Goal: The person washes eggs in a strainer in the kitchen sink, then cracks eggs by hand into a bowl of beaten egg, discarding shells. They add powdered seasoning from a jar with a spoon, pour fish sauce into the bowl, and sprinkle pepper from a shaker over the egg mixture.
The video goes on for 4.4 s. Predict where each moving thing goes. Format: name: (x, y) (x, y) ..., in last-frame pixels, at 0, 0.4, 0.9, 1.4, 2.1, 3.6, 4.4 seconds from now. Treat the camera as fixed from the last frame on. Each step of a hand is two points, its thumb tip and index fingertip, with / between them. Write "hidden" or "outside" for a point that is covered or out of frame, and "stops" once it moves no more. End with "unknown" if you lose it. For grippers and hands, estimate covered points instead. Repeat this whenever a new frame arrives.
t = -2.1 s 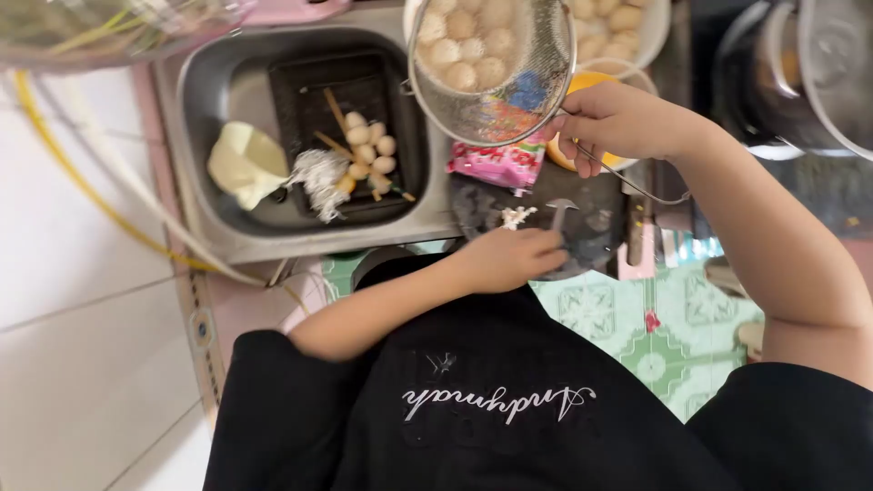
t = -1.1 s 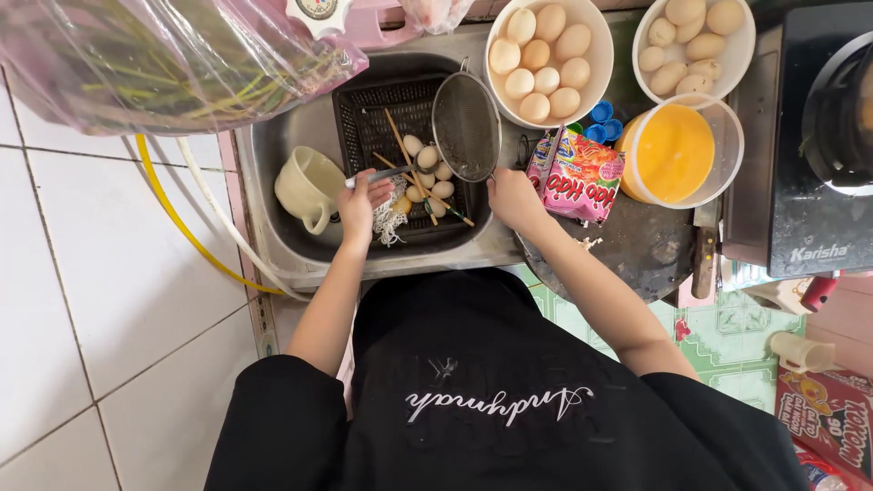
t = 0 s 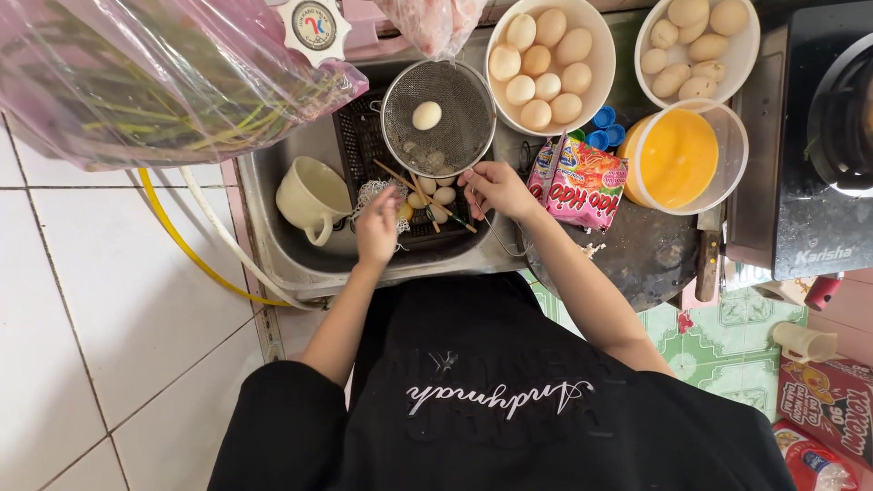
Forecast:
metal mesh strainer: (438, 119) (446, 113) (452, 99) (416, 124) (438, 100) (413, 117) (430, 110)
metal spoon: (400, 202) (414, 186) (384, 190) (367, 155) (406, 195) (402, 135) hidden
pale egg: (427, 116) (421, 99) (429, 89) (392, 117) (419, 87) (393, 108) (408, 88)
pale egg: hidden hidden (425, 175) (411, 137) (422, 115) (394, 134) (405, 113)
pale egg: hidden hidden hidden hidden hidden (421, 126) (434, 100)
left hand: (388, 198)/(389, 186) (407, 182)/(409, 174) (351, 194)/(368, 190) (336, 167)/(350, 157) (393, 199)/(394, 186) (391, 180)/(389, 158) (411, 186)/(413, 167)
right hand: (467, 173)/(463, 186) (469, 169)/(465, 182) (472, 156)/(467, 170) (447, 171)/(445, 187) (467, 153)/(463, 170) (448, 167)/(445, 184) (461, 160)/(456, 178)

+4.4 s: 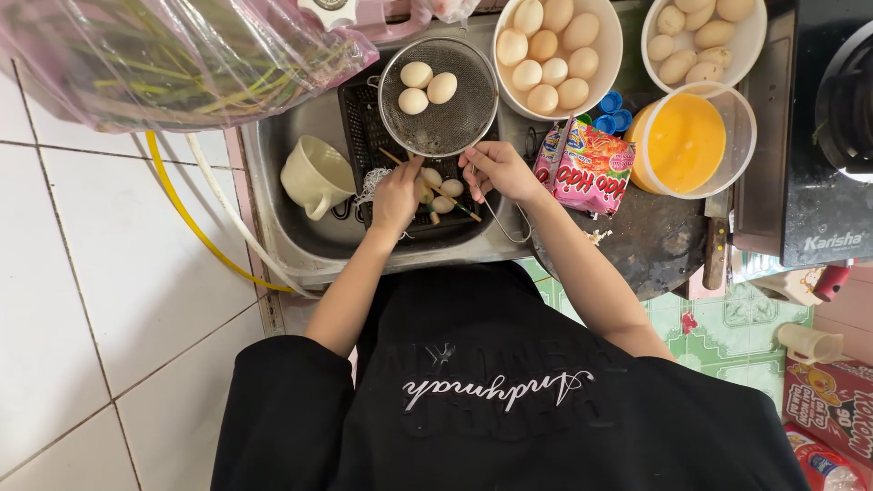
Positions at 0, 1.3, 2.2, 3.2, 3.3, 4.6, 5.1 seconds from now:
metal mesh strainer: (438, 98) (427, 102) (442, 102) (437, 106) (424, 113) (435, 100) (438, 95)
metal spoon: hidden (370, 161) hidden (356, 189) (378, 162) (409, 187) (382, 188)
pale egg: (416, 75) (405, 82) (416, 73) (414, 77) (399, 86) (407, 66) (412, 61)
pale egg: (413, 101) (404, 109) (414, 101) (411, 105) (398, 113) (405, 97) (409, 92)
pale egg: (442, 87) (430, 94) (442, 85) (437, 89) (425, 97) (434, 80) (438, 76)
pale egg: hidden (424, 146) (440, 113) (436, 116) (423, 123) (431, 112) (434, 107)
pale egg: hidden hidden hidden (418, 182) (435, 146) (461, 100) (463, 96)
left hand: (418, 176)/(420, 157) (336, 164)/(351, 157) (443, 205)/(447, 191) (311, 188)/(332, 187) (344, 170)/(362, 162) (397, 179)/(408, 185) (350, 190)/(365, 186)
right hand: (469, 149)/(464, 167) (461, 153)/(457, 169) (473, 154)/(468, 171) (462, 162)/(458, 173) (453, 170)/(450, 181) (465, 163)/(460, 172) (466, 158)/(461, 167)

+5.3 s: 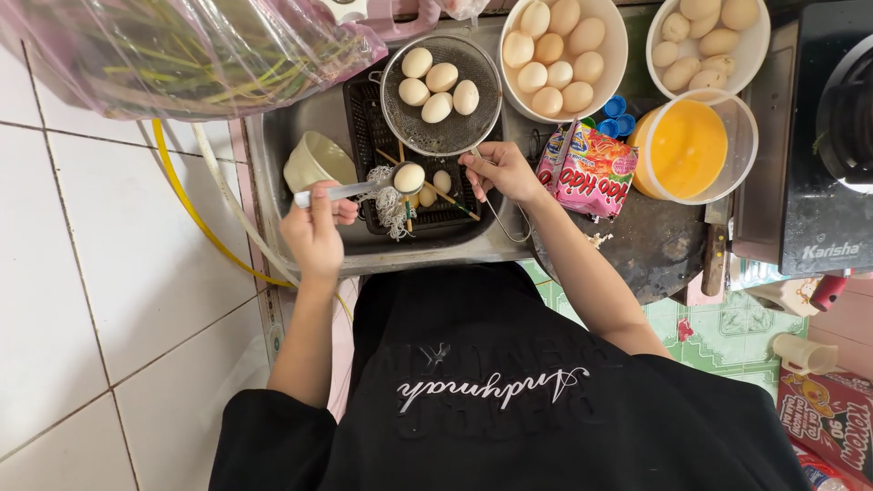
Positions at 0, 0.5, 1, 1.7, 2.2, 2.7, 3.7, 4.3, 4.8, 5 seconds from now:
metal mesh strainer: (441, 95) (442, 94) (449, 95) (446, 93) (435, 105) (443, 99) (437, 102) (425, 103) (419, 111) (410, 109)
metal spoon: (352, 190) (419, 138) (402, 163) (387, 185) (374, 156) (369, 177) (357, 210) (383, 160) (452, 193) hidden
pale egg: (416, 63) (417, 60) (424, 61) (423, 60) (408, 73) (418, 63) (412, 68) (399, 69) (384, 74) (372, 73)
pale egg: (413, 91) (414, 90) (419, 91) (419, 89) (406, 102) (413, 91) (408, 96) (395, 97) (384, 104) (374, 103)
pale egg: (442, 78) (444, 73) (450, 75) (449, 75) (433, 86) (444, 76) (436, 81) (424, 81) (414, 84) (404, 83)
pale egg: (436, 108) (439, 106) (444, 107) (443, 106) (432, 114) (438, 108) (430, 110) (420, 111) (411, 116) (402, 115)
pale egg: (465, 97) (468, 90) (474, 91) (472, 89) (458, 99) (467, 95) (459, 98) (449, 96) (442, 101) (432, 98)
pale egg: (409, 177) (457, 122) (462, 123) (461, 121) (449, 129) (453, 125) (447, 127) (434, 130) (429, 138) (420, 134)
pale egg: hidden hidden hidden (438, 182) (420, 136) (407, 116) (401, 119) (392, 122) (383, 134) (374, 131)
pale egg: hidden hidden hidden hidden (436, 180) (436, 180) (420, 198) (462, 118) (459, 124) (450, 120)
left hand: (317, 188)/(335, 184) (402, 199)/(409, 184) (418, 180)/(418, 173) (351, 180)/(372, 179) (346, 171)/(358, 158) (356, 185)/(366, 178) (314, 212)/(337, 208) (386, 235)/(390, 220) (456, 220)/(467, 210) (439, 243)/(440, 240)
right hand: (467, 156)/(462, 167) (471, 159)/(466, 169) (475, 160)/(468, 169) (474, 159)/(468, 167) (464, 167)/(458, 175) (470, 165)/(465, 172) (464, 162)/(458, 171) (460, 162)/(453, 170) (460, 172)/(451, 178) (451, 172)/(444, 175)

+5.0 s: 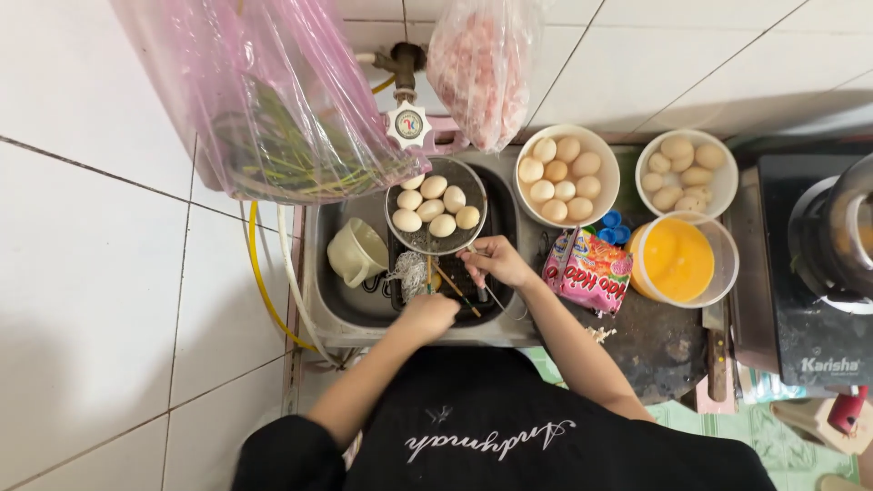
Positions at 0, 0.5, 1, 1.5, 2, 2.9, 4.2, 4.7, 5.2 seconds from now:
metal mesh strainer: (436, 206) (418, 189) (415, 190) (412, 199) (412, 202) (413, 201) (416, 193) stops
white tap knob: (408, 124) (402, 99) (413, 113) stops
pale egg: (434, 187) (416, 171) (414, 172) hidden hidden hidden hidden hidden hidden
pale egg: (430, 210) (410, 192) hidden hidden hidden hidden hidden (411, 196) hidden
pale egg: (454, 199) (434, 182) (433, 180) (423, 188) (425, 193) (427, 192) (432, 188) stops
pale egg: (442, 225) (422, 208) (417, 211) (413, 214) (414, 216) (415, 214) (419, 210) stops
pale egg: (406, 220) (389, 204) (383, 199) hidden hidden hidden hidden (393, 207) (395, 210)
pale egg: (467, 217) (447, 201) (449, 201) (435, 206) (436, 208) (436, 207) (441, 202) stops
left hand: (449, 317)/(450, 315) (409, 111)/(409, 94) (441, 196)/(441, 185) (412, 187)/(414, 189) (424, 175)/(422, 173) (431, 174)/(426, 165) (434, 179)/(435, 180) (427, 171)/(429, 167) (431, 163)/(423, 182)
right hand: (464, 256)/(458, 259) (444, 240)/(437, 242) (442, 238)/(445, 248) (433, 241)/(429, 246) (433, 243)/(427, 247) (434, 242)/(429, 245) (439, 238)/(433, 241) stops

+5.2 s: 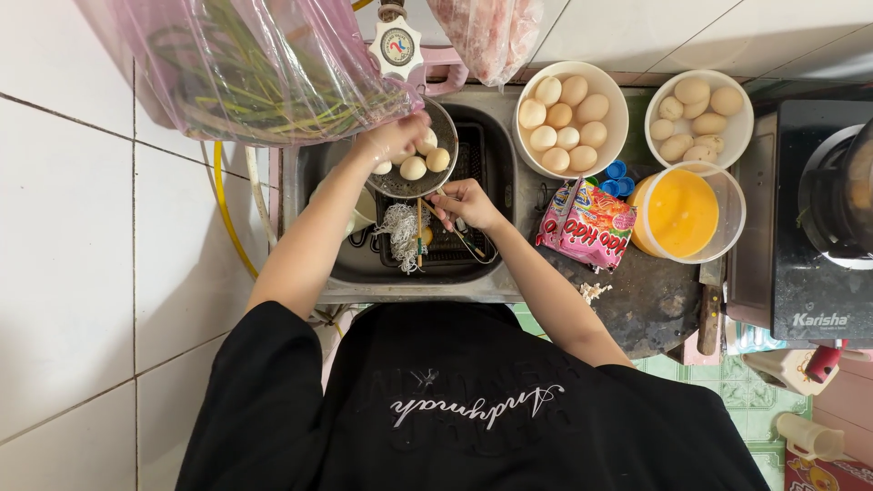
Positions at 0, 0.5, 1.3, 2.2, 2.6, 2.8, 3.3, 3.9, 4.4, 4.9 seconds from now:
left hand: (421, 112)/(413, 133) (433, 141)/(434, 131) (414, 127)/(415, 126) (425, 149)/(423, 150) (438, 149)/(438, 152) (417, 150)/(415, 145) (407, 127)/(404, 128) (432, 150)/(429, 141) (415, 132)/(411, 128) (415, 153)/(412, 139)

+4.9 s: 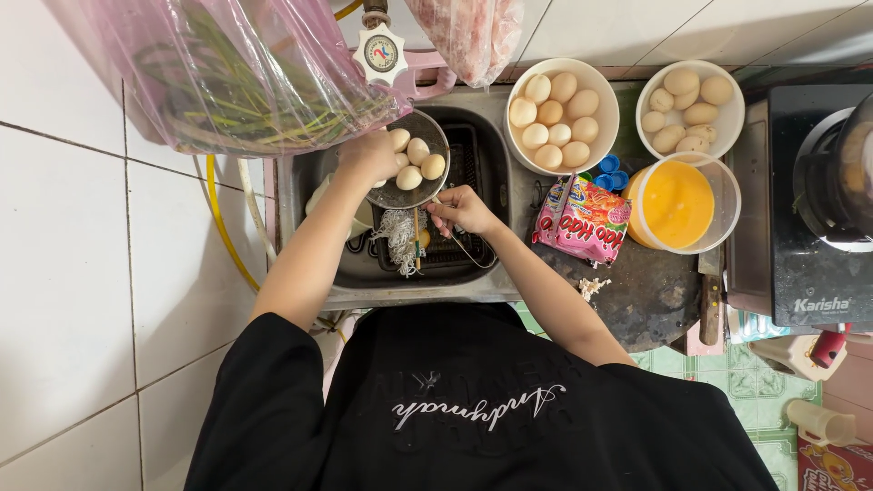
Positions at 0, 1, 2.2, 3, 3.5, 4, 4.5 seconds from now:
left hand: (407, 155)/(403, 142) (415, 173)/(427, 156) (404, 179)/(402, 168) (412, 135)/(414, 132) (432, 158)/(429, 145) (435, 165)/(424, 145) (430, 157)/(421, 132)

